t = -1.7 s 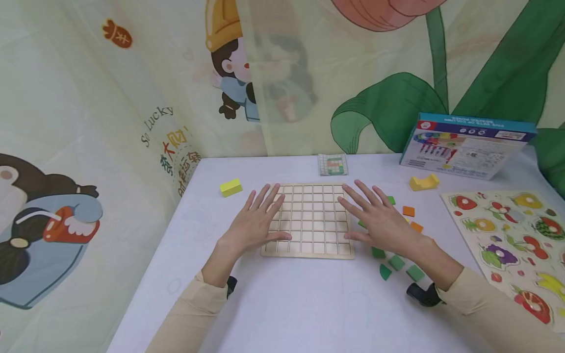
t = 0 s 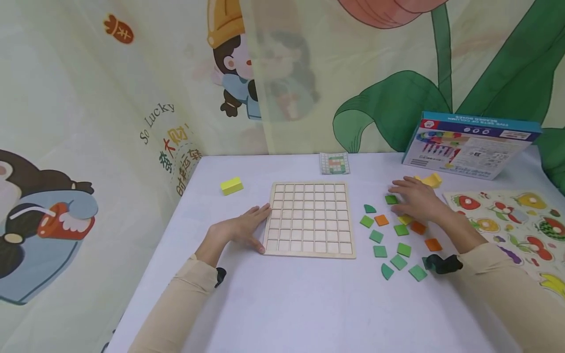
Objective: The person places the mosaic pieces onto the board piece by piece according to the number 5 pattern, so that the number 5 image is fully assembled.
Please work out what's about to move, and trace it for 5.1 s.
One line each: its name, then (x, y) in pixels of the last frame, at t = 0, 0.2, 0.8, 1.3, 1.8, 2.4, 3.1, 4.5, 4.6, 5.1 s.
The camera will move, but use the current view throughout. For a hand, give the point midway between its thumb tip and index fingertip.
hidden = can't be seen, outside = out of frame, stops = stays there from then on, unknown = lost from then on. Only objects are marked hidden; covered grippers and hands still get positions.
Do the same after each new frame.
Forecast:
light green square tile: (391, 199) (392, 200) (372, 198) (340, 196) (330, 196) stops
light green square tile: (366, 222) (366, 222) (366, 222) (366, 222) (366, 222) (366, 222) (366, 222) (319, 194) stops
right hand: (388, 202) (390, 204) (373, 200) (341, 198) (329, 197) (332, 195) (369, 215) (318, 196) stops

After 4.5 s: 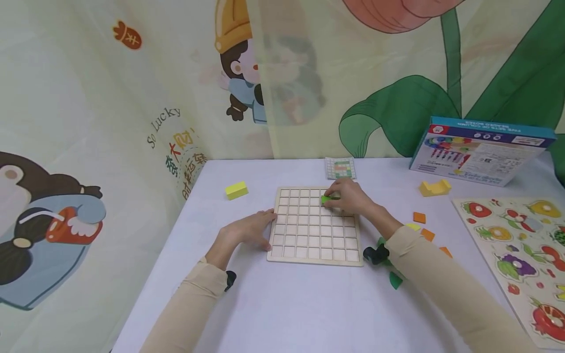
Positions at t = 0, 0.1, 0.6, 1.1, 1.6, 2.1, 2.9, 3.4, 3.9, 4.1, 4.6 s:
light green square tile: (410, 237) (410, 237) (410, 237) (410, 237) (410, 237) (411, 236) (346, 201) (317, 200) stops
right hand: (324, 201) (324, 202) (324, 201) (352, 196) (400, 227) (407, 239) (344, 203) (313, 201) (312, 202) (312, 202) (345, 195)

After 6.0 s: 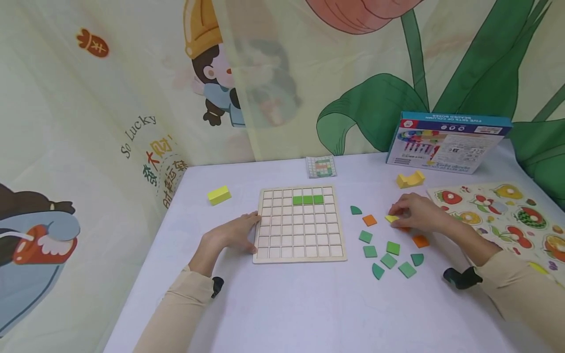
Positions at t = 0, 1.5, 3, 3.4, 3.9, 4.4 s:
yellow square tile: (392, 219) (320, 218) stops
orange square tile: (397, 209) (397, 209) (397, 209) (397, 209) (397, 207) (370, 198)
right hand: (389, 222) (319, 222) (335, 210) (383, 202) (396, 210) (368, 200)

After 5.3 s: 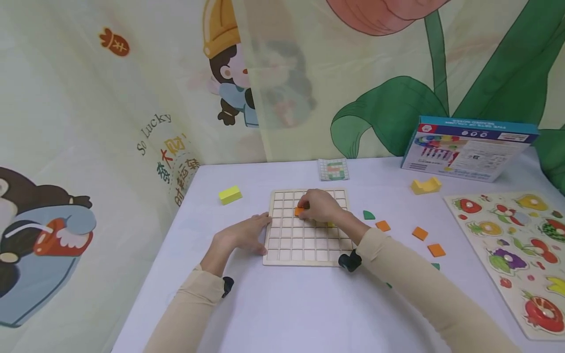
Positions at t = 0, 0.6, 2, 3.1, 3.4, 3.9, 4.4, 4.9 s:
dark green quarter-circle tile: (368, 215) (368, 215) (366, 215) (318, 204) (301, 204) stops
right hand: (297, 213) (297, 212) (367, 218) (316, 205) (301, 205) (297, 204) (297, 204) (319, 201)

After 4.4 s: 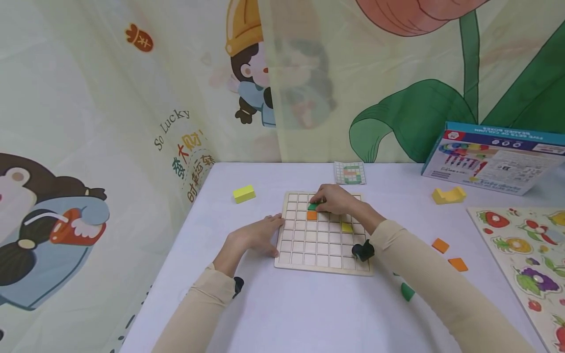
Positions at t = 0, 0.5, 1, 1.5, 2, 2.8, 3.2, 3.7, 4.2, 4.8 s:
orange square tile: (401, 235) (401, 235) (401, 235) (402, 234) (385, 228) (312, 225) stops
right hand: (312, 207) (335, 205) (391, 232) (399, 238) (381, 232) (309, 226) (307, 226) (307, 226) (340, 221) (435, 241)

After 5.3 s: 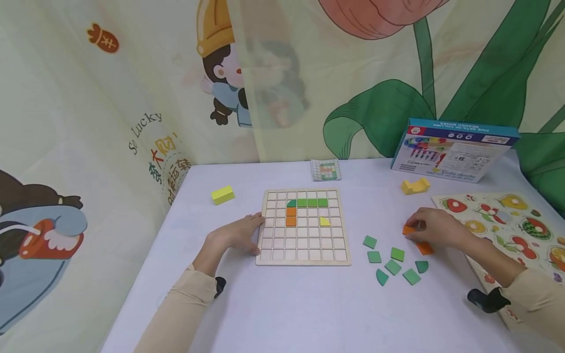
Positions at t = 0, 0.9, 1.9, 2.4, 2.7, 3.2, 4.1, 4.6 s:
orange square tile: (409, 230) (335, 219) (301, 222) stops
orange square tile: (425, 248) (425, 248) (425, 248) (425, 248) (425, 248) (425, 248) (424, 246) (406, 232)
right hand: (405, 233) (333, 222) (299, 224) (299, 223) (307, 220) (376, 224) (419, 250) (400, 236)

